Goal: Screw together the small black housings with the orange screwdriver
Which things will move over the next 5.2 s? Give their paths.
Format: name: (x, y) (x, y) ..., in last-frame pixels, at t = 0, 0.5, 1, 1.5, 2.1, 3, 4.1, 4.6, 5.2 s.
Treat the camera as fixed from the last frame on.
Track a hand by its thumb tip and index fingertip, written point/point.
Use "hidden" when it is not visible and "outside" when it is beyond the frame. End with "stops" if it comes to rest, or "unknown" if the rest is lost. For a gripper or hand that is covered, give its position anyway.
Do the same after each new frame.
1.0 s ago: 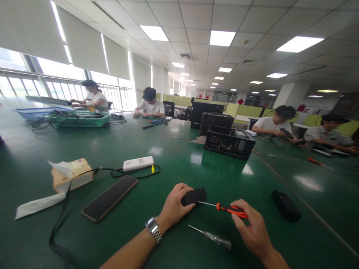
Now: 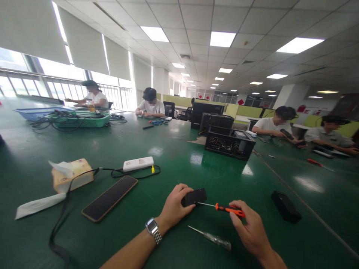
small black housing: (194, 197) (195, 199) (198, 207) (191, 197) (192, 198) (203, 205) (203, 206) (207, 209) (206, 208)
orange and black screwdriver: (224, 208) (225, 214) (237, 196) (229, 203) stops
clear-handled tester screwdriver: (213, 238) (213, 238) (213, 238) (209, 237) (219, 212) (215, 219) (220, 229) stops
left hand: (193, 205)/(195, 193) (193, 208)/(197, 195) (194, 211)/(195, 200) (188, 198)/(188, 191) (189, 199)/(190, 192) (200, 212)/(201, 201) (198, 213)/(204, 199) (197, 211)/(206, 198) (196, 209)/(200, 191)
right hand: (232, 212)/(230, 208) (228, 218)/(233, 223) (238, 201)/(238, 202) (218, 235)/(218, 227) (220, 215)/(221, 223) (215, 219)/(221, 229) (219, 214)/(218, 203) (210, 217)/(206, 201) (215, 210)/(212, 203)

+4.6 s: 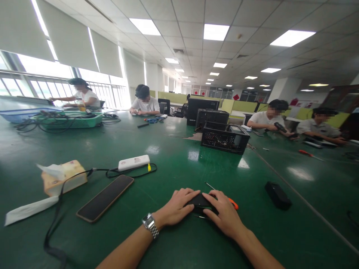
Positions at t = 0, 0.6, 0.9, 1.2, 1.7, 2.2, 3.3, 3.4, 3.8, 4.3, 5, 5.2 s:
small black housing: (202, 203) (201, 202) (255, 188) (255, 192) (255, 175) stops
small black housing: (278, 195) (278, 195) (278, 195) (278, 195) (276, 193) (208, 199) (194, 192) (193, 191) (194, 194) (197, 203) (193, 214) (193, 211)
orange and black screwdriver: (225, 198) (225, 198) (225, 198) (225, 198) (225, 198) (225, 198) (226, 193) (227, 194) (227, 195) (222, 186) (207, 188) (209, 187)
left hand: (193, 206)/(202, 192) (193, 204)/(196, 186) (186, 193)/(188, 182) (188, 194)/(190, 189) (187, 196)/(189, 189) (194, 207)/(194, 185) (186, 199)/(189, 188) (186, 198)/(189, 188) (187, 201)/(190, 190) (191, 207)/(193, 194) stops
right hand: (206, 210)/(202, 195) (210, 204)/(208, 197) (253, 187)/(259, 189) (253, 186)/(257, 199) (273, 193)/(285, 190) (214, 204)/(211, 193) (235, 194)/(230, 195) (235, 193)/(230, 194) (235, 195)/(230, 195) (225, 183)/(221, 171) (210, 166)/(204, 161) (212, 167)/(207, 162)

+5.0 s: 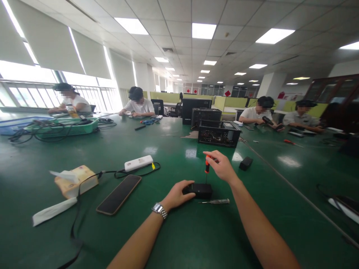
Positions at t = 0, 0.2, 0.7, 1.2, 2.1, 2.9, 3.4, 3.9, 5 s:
small black housing: (198, 191) (197, 189) (196, 188) (195, 185) (193, 183) (193, 183) (193, 182) (193, 182) (197, 182)
left hand: (194, 194)/(195, 182) (194, 192)/(195, 183) (191, 190)/(192, 180) (190, 186)/(190, 177) (189, 185)/(189, 177) (189, 186)/(189, 177) (189, 186)/(189, 177) (189, 186)/(189, 177) (193, 186)/(199, 178)
right hand: (207, 157)/(203, 154) (209, 158)/(205, 154) (212, 159)/(209, 157) (211, 159)/(208, 154) (205, 162)/(203, 159) (204, 164)/(202, 161) (205, 163)/(203, 160) (206, 162)/(204, 158) (206, 165)/(203, 161)

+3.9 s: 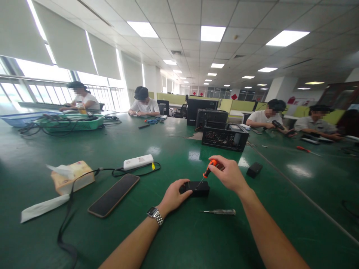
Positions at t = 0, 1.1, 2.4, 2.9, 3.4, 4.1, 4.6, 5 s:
left hand: (191, 192)/(190, 182) (195, 193)/(202, 184) (192, 192)/(193, 183) stops
right hand: (211, 166)/(208, 161) (210, 169)/(207, 165) (210, 166)/(207, 162) (211, 167)/(208, 162) (212, 165)/(209, 159) (210, 167)/(208, 162) (211, 167)/(207, 162) (204, 169)/(210, 172)

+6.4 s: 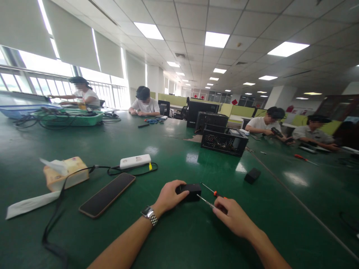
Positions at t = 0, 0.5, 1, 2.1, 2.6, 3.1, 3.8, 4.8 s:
small black housing: (189, 192) (189, 193) (199, 197) (196, 197) (197, 197) (201, 199) (197, 200) (273, 190)
clear-handled tester screwdriver: (215, 208) (216, 206) (210, 209) (211, 221) stops
left hand: (188, 191)/(186, 185) (188, 193)/(187, 186) (197, 201)/(196, 193) (195, 202)/(196, 191) (197, 204)/(198, 190) (196, 201)/(199, 188) (195, 202)/(196, 190) (188, 193)/(190, 189)
right hand: (214, 209)/(215, 214) (214, 206)/(216, 212) (207, 206)/(211, 215) (212, 226)/(216, 227) (208, 200)/(203, 191) (209, 203)/(203, 195) (208, 205)/(203, 197) (269, 190)/(275, 190)

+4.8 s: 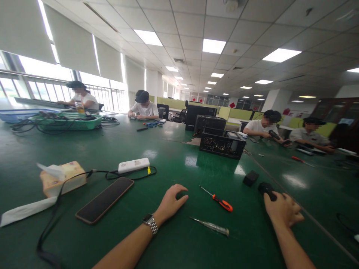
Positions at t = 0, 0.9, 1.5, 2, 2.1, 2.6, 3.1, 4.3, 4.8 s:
small black housing: (251, 178) (249, 178) (239, 179) (196, 200) (194, 200) (191, 198) stops
small black housing: (268, 192) (276, 196) stops
orange and black screwdriver: (218, 200) (218, 200) (218, 200) (218, 200) (214, 196) (232, 192) (226, 197) (219, 203) (216, 204)
left hand: (187, 196)/(188, 193) (188, 199)/(189, 194) (189, 200)/(190, 191) (192, 207)/(193, 191) stops
right hand: (267, 192)/(273, 193) (250, 178)/(256, 185) (248, 186)/(247, 185) (206, 212)/(203, 195) (211, 208)/(210, 192) (239, 191)/(235, 193) (232, 195)/(229, 197) (225, 204)/(226, 200) (225, 207)/(219, 200)

